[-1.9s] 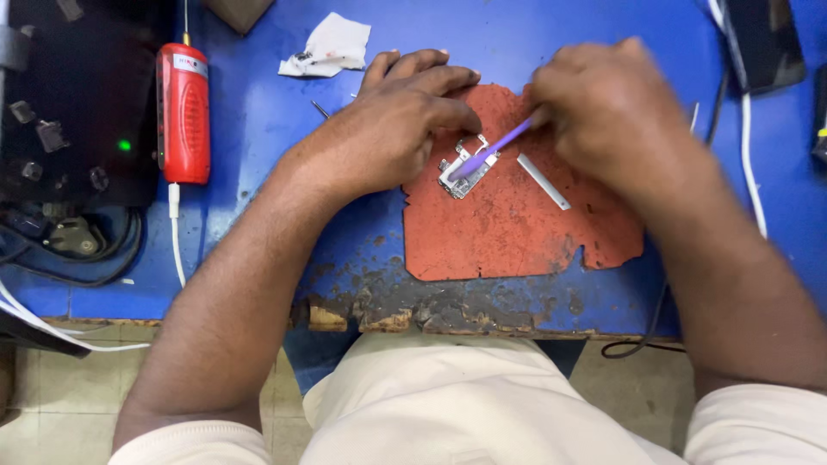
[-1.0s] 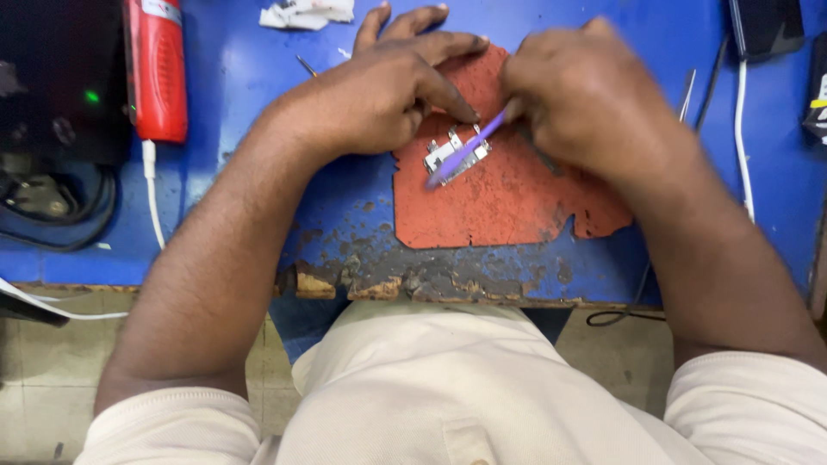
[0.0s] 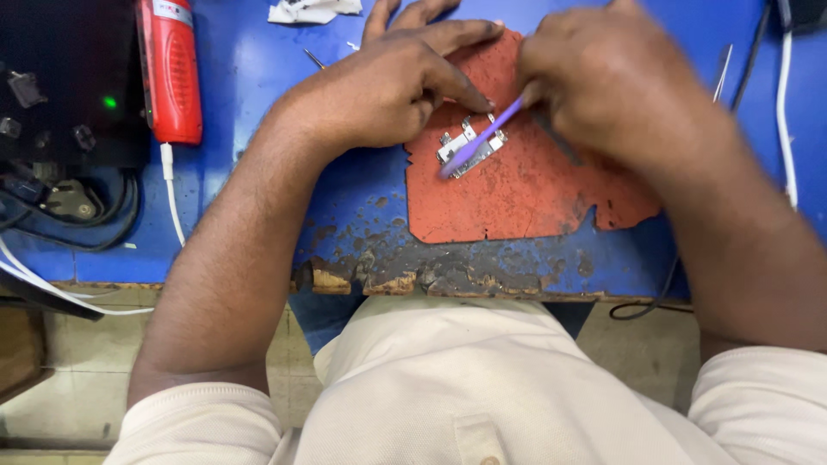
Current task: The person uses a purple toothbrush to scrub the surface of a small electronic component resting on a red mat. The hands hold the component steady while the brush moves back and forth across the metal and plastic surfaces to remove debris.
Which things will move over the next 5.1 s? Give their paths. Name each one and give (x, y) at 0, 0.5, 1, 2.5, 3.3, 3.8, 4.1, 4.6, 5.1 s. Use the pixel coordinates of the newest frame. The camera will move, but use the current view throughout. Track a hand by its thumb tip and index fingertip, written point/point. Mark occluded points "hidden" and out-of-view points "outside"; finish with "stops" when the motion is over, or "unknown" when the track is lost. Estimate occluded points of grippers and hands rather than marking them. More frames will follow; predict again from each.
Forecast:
purple toothbrush: (487, 133) (494, 123) (515, 108) (513, 108) (515, 104) (488, 123) (482, 130) (522, 101) (511, 112)
left hand: (438, 110)/(489, 112) (441, 110)/(486, 107) (424, 109)/(485, 101) (426, 110)/(489, 109) (435, 101)/(487, 106) (436, 93)/(492, 98) (436, 95)/(497, 101) stops
right hand: (542, 86)/(541, 82) (554, 86)/(551, 77) (561, 73)/(549, 65) (549, 67)/(555, 53) (571, 58)/(578, 57) (540, 81)/(543, 77) (535, 84)/(539, 79) (561, 61)/(568, 49) (565, 75)/(559, 62)

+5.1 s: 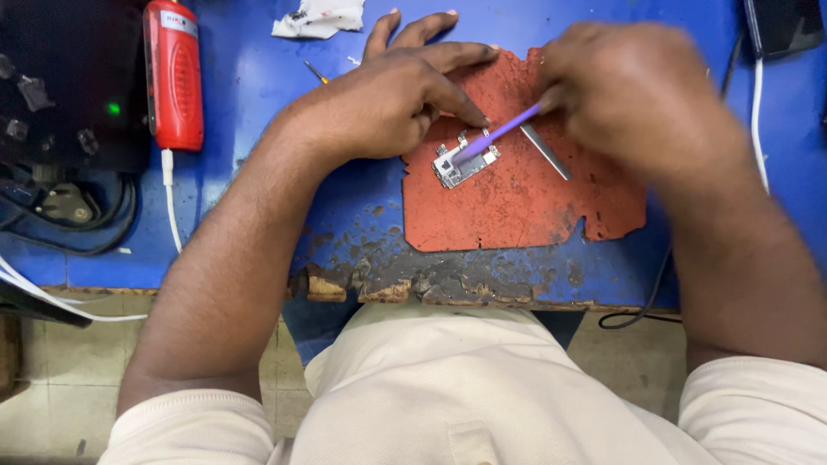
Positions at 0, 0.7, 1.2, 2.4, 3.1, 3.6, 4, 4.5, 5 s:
purple toothbrush: (503, 130) (509, 133) (515, 139) (532, 133) (484, 146) (517, 121) (490, 142) (521, 120) (482, 151)
right hand: (554, 97)/(548, 85) (555, 107)/(556, 95) (560, 112)/(564, 100) (589, 105)/(570, 86) (551, 138)/(549, 123) (556, 91)/(569, 78) (556, 124)/(547, 110) (553, 99)/(557, 84) (547, 133)/(530, 115)

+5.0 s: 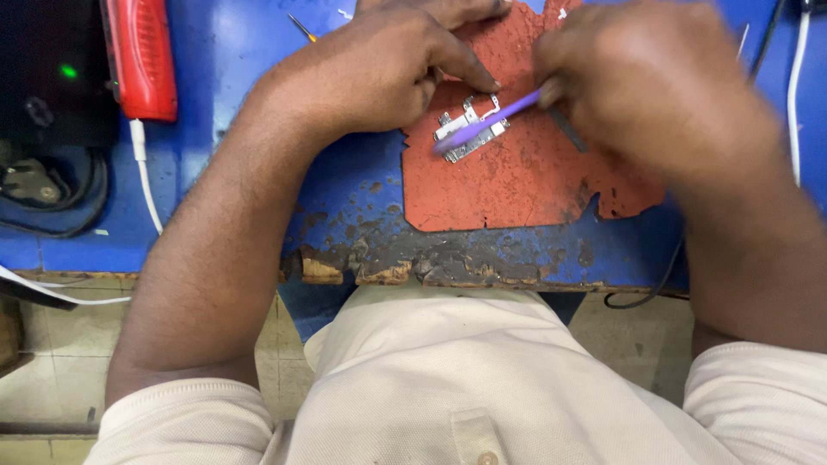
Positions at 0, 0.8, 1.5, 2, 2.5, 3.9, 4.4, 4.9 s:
purple toothbrush: (495, 118) (495, 117) (507, 126) (497, 132) (515, 102) (496, 113) (488, 122) (522, 94)
right hand: (571, 96)/(552, 74) (571, 105)/(561, 85) (589, 111)/(559, 84) (579, 91)/(559, 75) (564, 81)/(556, 63) (577, 98)/(556, 77) (554, 97)/(547, 85) (569, 97)/(549, 79)

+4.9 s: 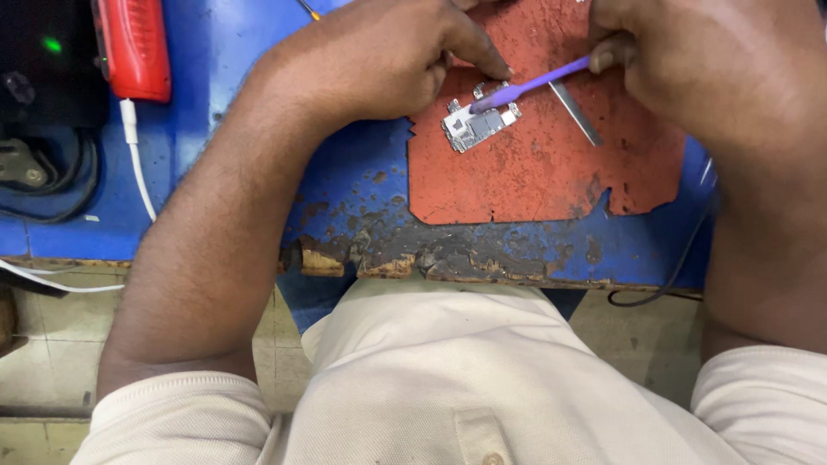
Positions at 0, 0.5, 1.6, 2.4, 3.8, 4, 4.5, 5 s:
purple toothbrush: (536, 83) (507, 106) (506, 104) (535, 82) (507, 106) (498, 109) (532, 82) (507, 103)

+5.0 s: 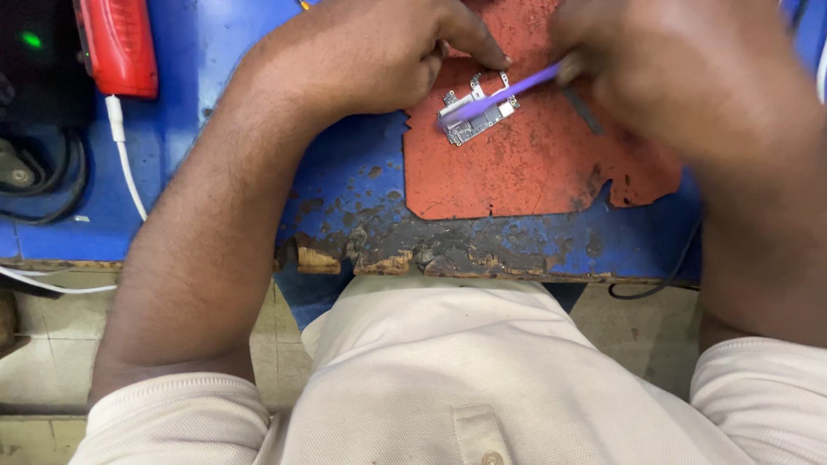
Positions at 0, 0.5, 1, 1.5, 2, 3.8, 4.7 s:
purple toothbrush: (507, 93) (498, 99) (531, 72) (502, 99) (576, 35) (492, 102) (517, 79)
right hand: (582, 70)/(563, 52) (580, 82)/(555, 67) (596, 70)/(575, 50) (597, 77)/(576, 63) (630, 34)/(629, 29) (534, 78)/(554, 49) (531, 63)/(558, 36)

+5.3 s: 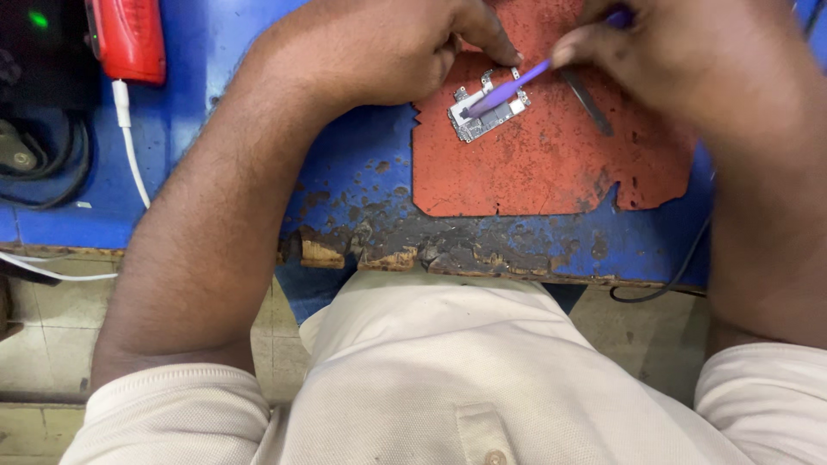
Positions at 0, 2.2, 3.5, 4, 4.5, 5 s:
purple toothbrush: (522, 80) hidden (519, 83) (532, 77) (536, 74) (540, 72)

